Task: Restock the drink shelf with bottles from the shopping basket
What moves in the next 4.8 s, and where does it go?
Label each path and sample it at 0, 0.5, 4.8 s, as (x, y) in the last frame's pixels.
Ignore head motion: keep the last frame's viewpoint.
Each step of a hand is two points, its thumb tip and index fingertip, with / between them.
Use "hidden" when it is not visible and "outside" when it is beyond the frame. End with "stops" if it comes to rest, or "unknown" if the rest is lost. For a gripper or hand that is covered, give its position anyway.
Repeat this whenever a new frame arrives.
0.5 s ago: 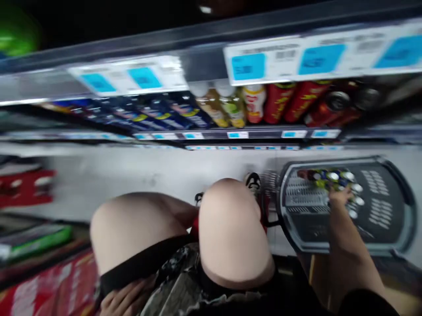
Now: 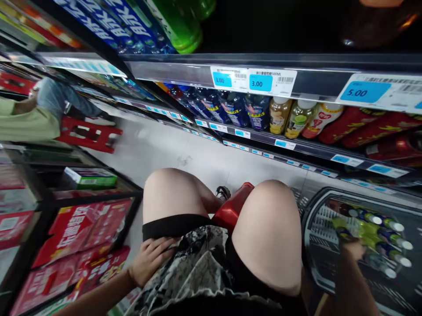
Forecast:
left hand: (163, 263)/(173, 252) (170, 264)/(185, 253) (105, 240)/(135, 198)

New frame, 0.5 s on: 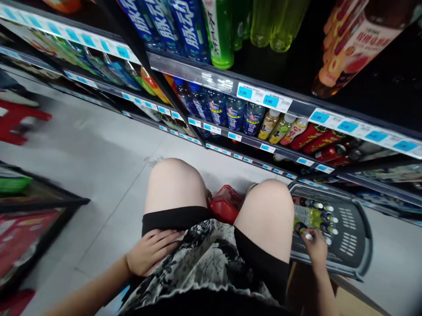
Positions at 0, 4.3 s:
yellow drink bottle with blue label: (304, 233) (327, 282)
left hand: (165, 255)/(180, 243) (156, 195)/(170, 168)
right hand: (303, 231)/(307, 232) (327, 261)/(315, 252)

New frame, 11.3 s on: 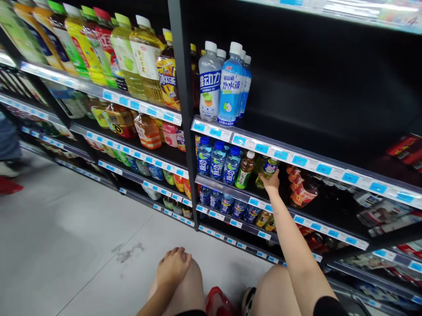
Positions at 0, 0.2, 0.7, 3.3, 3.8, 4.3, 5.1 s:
yellow drink bottle with blue label: (267, 171) (264, 167) (258, 168) hidden hidden (260, 162) (260, 162)
peach tea bottle with black cap: hidden hidden hidden (315, 295) (310, 301) outside (332, 308)
right hand: (259, 174)/(272, 169) (255, 178)/(269, 170) (253, 179)/(260, 175) (310, 305)/(317, 300) outside outside (340, 308)/(348, 312)

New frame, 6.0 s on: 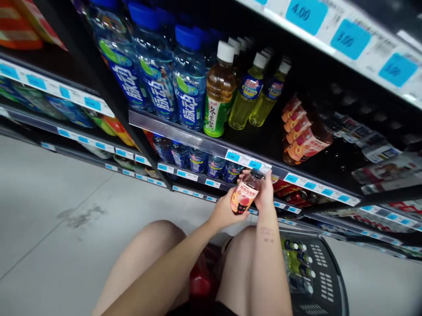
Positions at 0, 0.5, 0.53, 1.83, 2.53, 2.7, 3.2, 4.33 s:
peach tea bottle with black cap: (245, 193) (245, 192) (245, 192) hidden (247, 212) (248, 212) (247, 207) hidden
right hand: (268, 168)/(242, 175) (269, 160)/(242, 165) (269, 160)/(243, 164) (270, 171)/(232, 195) (248, 180)/(238, 202) (249, 179)/(239, 201) (251, 171)/(228, 188) (244, 179)/(244, 188)

